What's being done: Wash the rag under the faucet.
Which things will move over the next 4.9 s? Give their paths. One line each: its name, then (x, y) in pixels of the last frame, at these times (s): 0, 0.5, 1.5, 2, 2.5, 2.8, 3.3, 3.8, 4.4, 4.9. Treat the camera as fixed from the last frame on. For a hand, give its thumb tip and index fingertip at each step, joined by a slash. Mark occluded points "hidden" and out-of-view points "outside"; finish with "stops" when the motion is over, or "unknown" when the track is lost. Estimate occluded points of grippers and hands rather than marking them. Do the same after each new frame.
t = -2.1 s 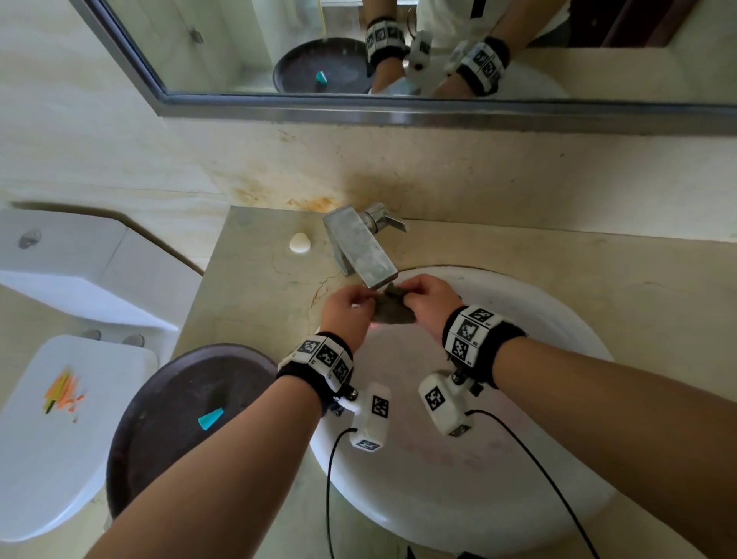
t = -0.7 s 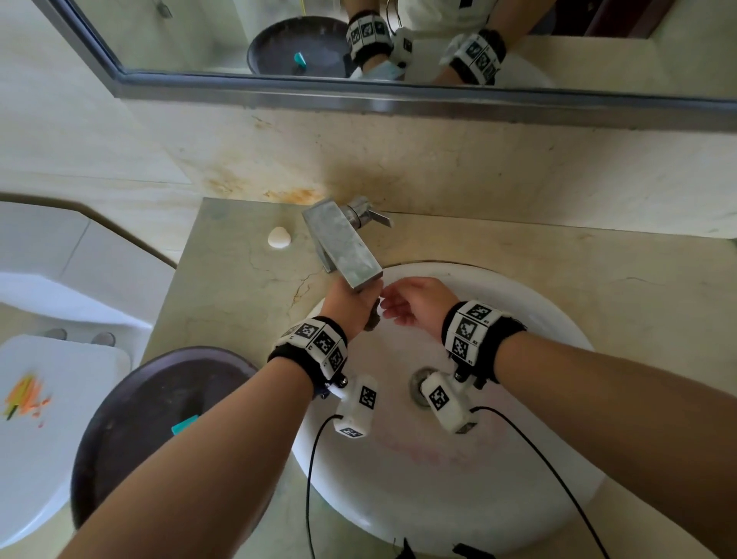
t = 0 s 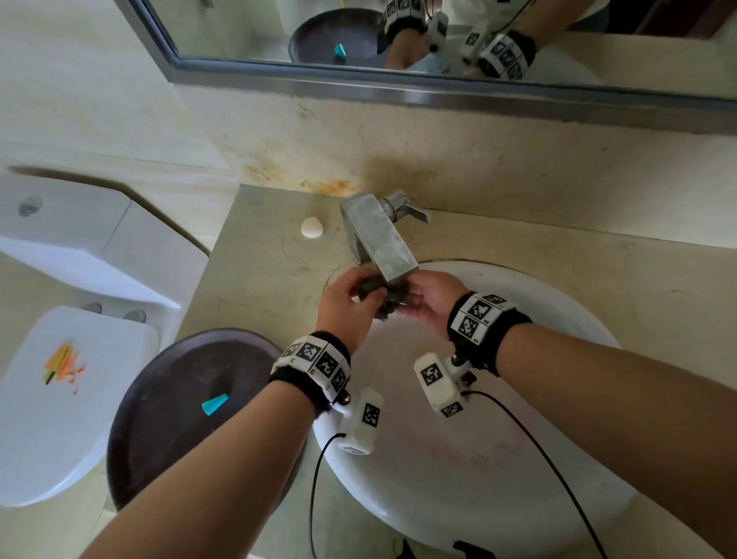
dark green rag: (386, 297) (387, 301) (414, 291) (407, 307) (407, 308) (403, 300) (403, 297) (392, 303) (408, 300) (409, 303)
left hand: (384, 293)/(387, 273) (371, 275)/(373, 268) (386, 280)/(385, 275) (387, 279)/(391, 267) (397, 304)/(402, 289) (404, 307)/(386, 280) (420, 316)/(413, 276) (396, 270)/(413, 279) (400, 279)/(408, 285) (409, 278)/(414, 271)
right hand: (397, 283)/(386, 281) (393, 284)/(386, 281) (426, 254)/(414, 266) (413, 267)/(409, 270) (400, 263)/(380, 280) (403, 281)/(394, 276) (404, 288)/(389, 278) (409, 307)/(396, 296) (441, 288)/(431, 289) (425, 267)/(400, 293)

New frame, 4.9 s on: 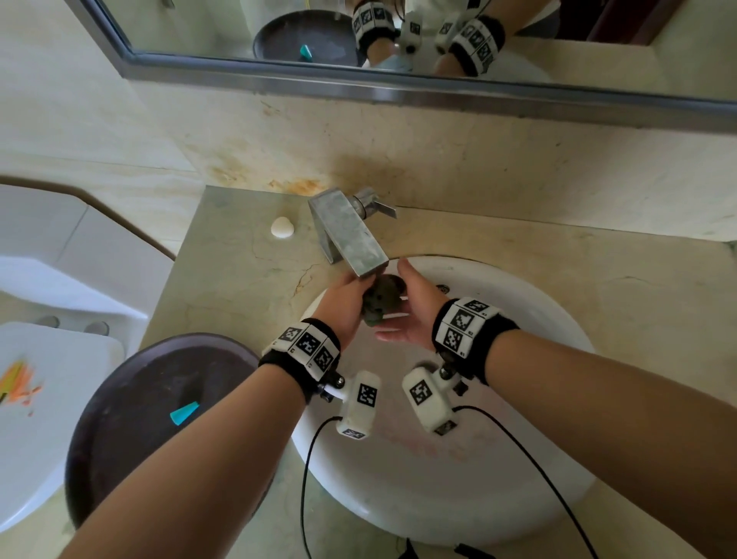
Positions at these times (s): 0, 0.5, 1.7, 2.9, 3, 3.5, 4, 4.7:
dark green rag: (382, 299) (375, 294) (382, 291) (374, 293) (372, 291) (371, 289) (370, 295) (398, 321)
left hand: (381, 273)/(386, 266) (331, 288)/(341, 275) (353, 253)/(374, 269) (374, 269)/(378, 269) (368, 270)/(376, 265) (366, 268)/(375, 266) (366, 273)/(380, 269) (398, 329)/(390, 291)
right hand: (396, 262)/(374, 289) (371, 271)/(358, 277) (381, 250)/(363, 268) (397, 280)/(386, 283) (411, 270)/(401, 272) (400, 246)/(402, 199) (395, 251)/(397, 199) (401, 325)/(393, 276)

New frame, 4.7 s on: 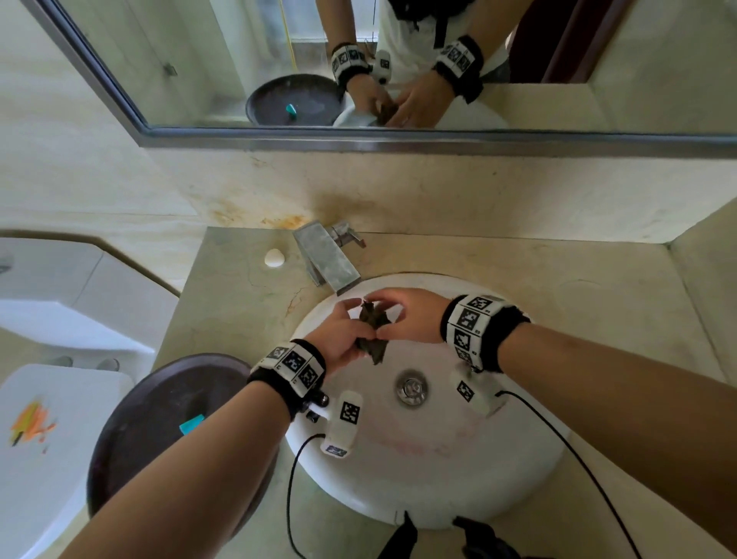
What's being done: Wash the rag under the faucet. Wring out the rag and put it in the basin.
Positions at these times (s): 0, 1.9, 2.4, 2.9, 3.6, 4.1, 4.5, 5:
dark green rag: (373, 330) hidden hidden (432, 312) (438, 296) (451, 313) (479, 383) (515, 457)

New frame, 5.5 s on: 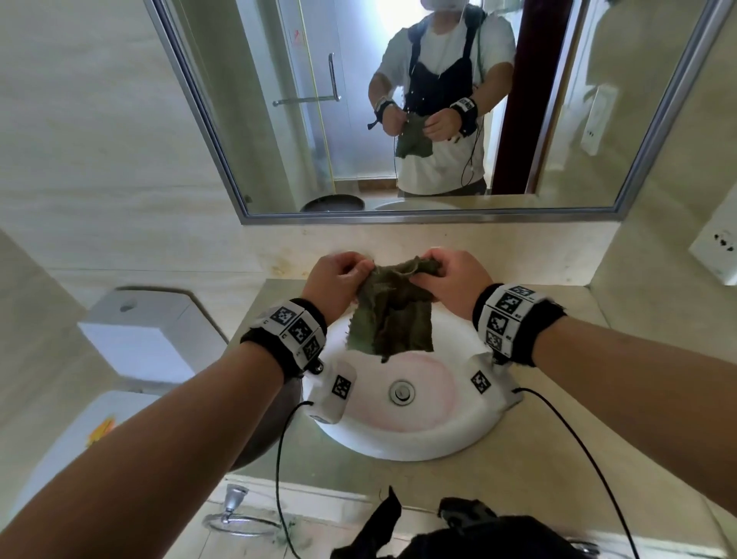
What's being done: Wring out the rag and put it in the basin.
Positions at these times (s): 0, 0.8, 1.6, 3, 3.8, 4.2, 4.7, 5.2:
dark green rag: (391, 311) (388, 314) (395, 314) (398, 326) (405, 315) (406, 316) (404, 328) (399, 337)
left hand: (370, 262)/(373, 276) (358, 244)/(363, 260) (366, 281)/(361, 283) (336, 289)/(340, 277) (340, 289)/(349, 295) (353, 285)/(357, 289) (396, 287)/(406, 297) (399, 326)/(407, 304)
right hand: (409, 273)/(415, 274) (425, 313)/(417, 306) (420, 275)/(432, 303) (439, 306)/(435, 302) (451, 304)/(463, 299) (449, 288)/(458, 284) (406, 307)/(406, 310) (406, 302)/(410, 301)

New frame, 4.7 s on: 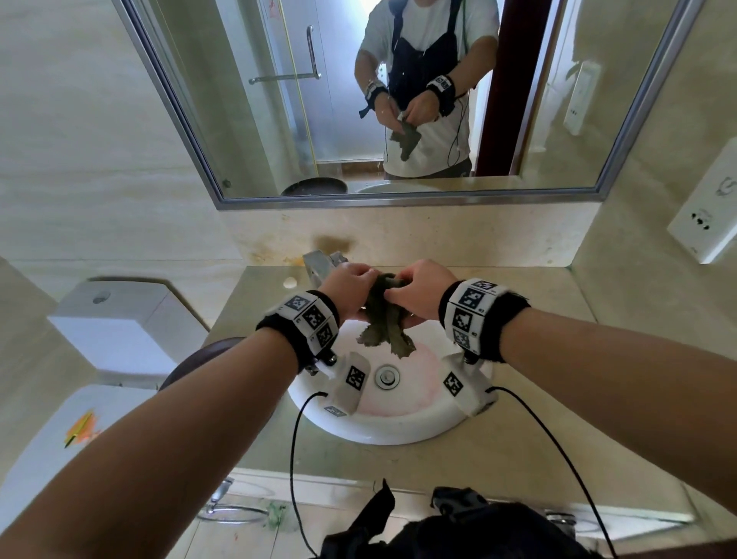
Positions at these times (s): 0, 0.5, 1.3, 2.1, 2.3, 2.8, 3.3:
dark green rag: (385, 313) (380, 324) (376, 309) (312, 329) (277, 339) (230, 344) (236, 398)
left hand: (376, 272)/(387, 283) (379, 313)/(388, 289) (356, 285)/(353, 272) (277, 334)/(286, 299) (248, 309)/(273, 324) (222, 338)/(232, 336) (231, 396)/(230, 389)
right hand: (386, 292)/(386, 296) (387, 288)/(390, 286) (389, 298)/(387, 293) (361, 324)/(350, 316) (328, 324)/(314, 319) (247, 308)/(238, 308) (253, 375)/(251, 368)

